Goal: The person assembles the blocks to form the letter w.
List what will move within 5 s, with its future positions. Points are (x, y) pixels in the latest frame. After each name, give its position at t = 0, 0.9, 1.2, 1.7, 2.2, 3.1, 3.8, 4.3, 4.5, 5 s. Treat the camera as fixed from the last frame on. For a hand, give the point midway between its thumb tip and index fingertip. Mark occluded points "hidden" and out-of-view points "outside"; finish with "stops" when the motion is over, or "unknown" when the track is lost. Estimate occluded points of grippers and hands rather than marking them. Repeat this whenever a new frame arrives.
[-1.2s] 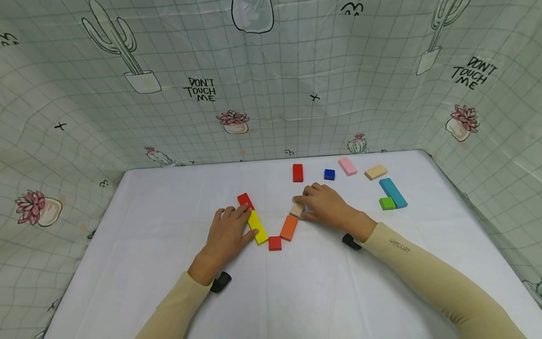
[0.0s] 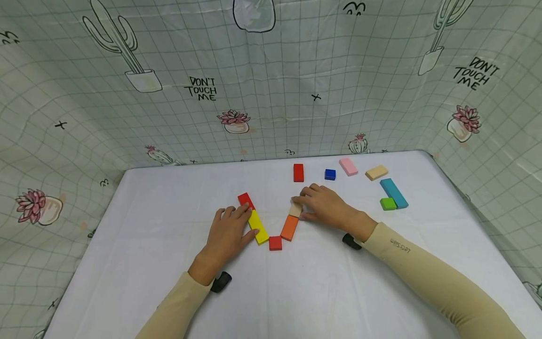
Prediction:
small dark blue square block: (330, 174) (330, 174) (330, 174) (330, 174) (330, 174) (330, 174) (331, 175) (329, 176) (327, 179) (319, 193)
left hand: (257, 221) (257, 221) (257, 222) (257, 222) (261, 220) (296, 220) stops
right hand: (298, 208) (304, 206) (312, 203) (326, 191) (335, 180) (332, 176) (332, 177) (331, 178) (329, 179) (320, 193)

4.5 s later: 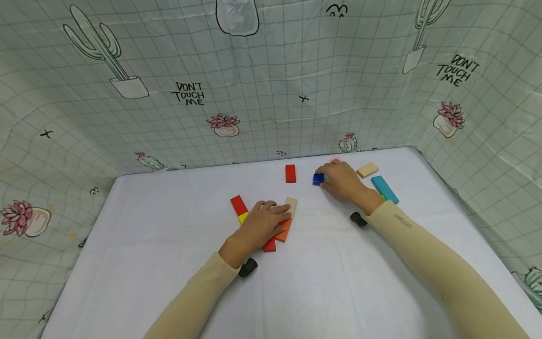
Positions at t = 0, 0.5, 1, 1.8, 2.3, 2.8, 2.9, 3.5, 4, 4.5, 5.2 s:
small dark blue square block: (318, 179) (310, 193) (308, 198) (302, 198) stops
right hand: (320, 179) (312, 193) (309, 198) (304, 198) (304, 197) (313, 194) (316, 193) (339, 183) (345, 172) (343, 168) (339, 166)

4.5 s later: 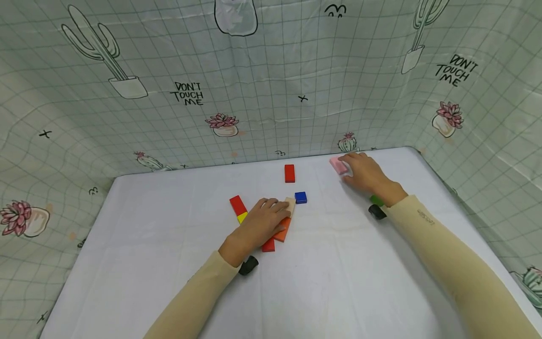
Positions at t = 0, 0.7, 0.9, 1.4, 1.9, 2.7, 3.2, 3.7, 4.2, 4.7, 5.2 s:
pink rectangular block: (338, 166) (338, 165) (338, 165) (338, 166) (330, 187) (318, 209) stops
right hand: (342, 168) (338, 166) (338, 165) (337, 167) (329, 187) (317, 209) (316, 208) (316, 201) (310, 182) (301, 175) (293, 173)

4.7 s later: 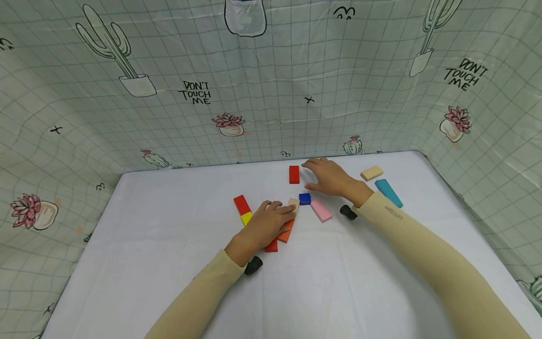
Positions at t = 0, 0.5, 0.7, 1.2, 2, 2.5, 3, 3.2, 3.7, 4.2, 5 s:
red rectangular block: (294, 174) (294, 174) (294, 174) (294, 176) (313, 187) (324, 199) (333, 219) (334, 225) stops
right hand: (305, 177) (297, 174) (296, 174) (296, 175) (315, 187) (326, 199) (334, 219) (334, 224) (337, 229) (337, 230) (340, 226)

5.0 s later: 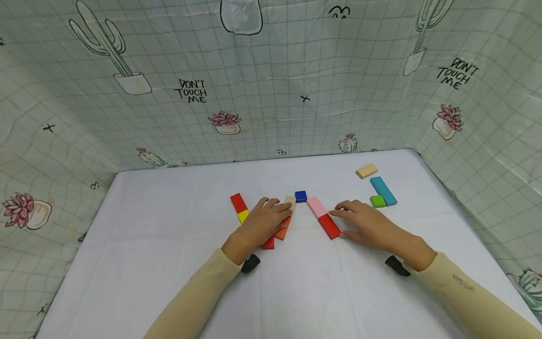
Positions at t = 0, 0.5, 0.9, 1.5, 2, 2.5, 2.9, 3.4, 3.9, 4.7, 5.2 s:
small green square block: (378, 201) (378, 201) (378, 201) (378, 200) (378, 201) (367, 213) (356, 227) (353, 232) (350, 234) stops
left hand: (291, 218) (309, 218) (322, 217) stops
right hand: (336, 224) (358, 211) (374, 202) (376, 200) (378, 201) (366, 215) (356, 228) (352, 234) (349, 236) unknown

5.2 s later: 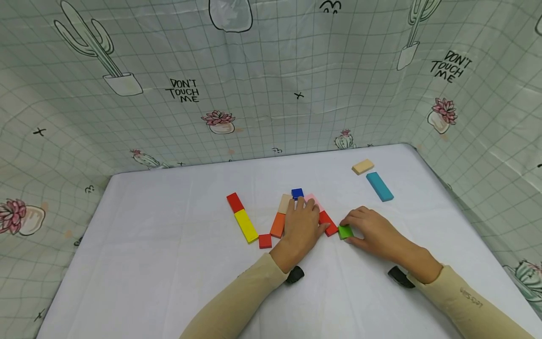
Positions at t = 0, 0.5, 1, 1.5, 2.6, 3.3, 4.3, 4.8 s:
long teal block: (379, 186) (379, 186) (379, 186) (379, 186) (378, 186) (378, 190) (359, 209) (358, 210)
left hand: (322, 215) (324, 216) (333, 220) (336, 220) (324, 215) stops
right hand: (344, 233) (357, 215) (372, 200) (379, 192) (377, 189) (375, 190) (357, 208) (357, 211)

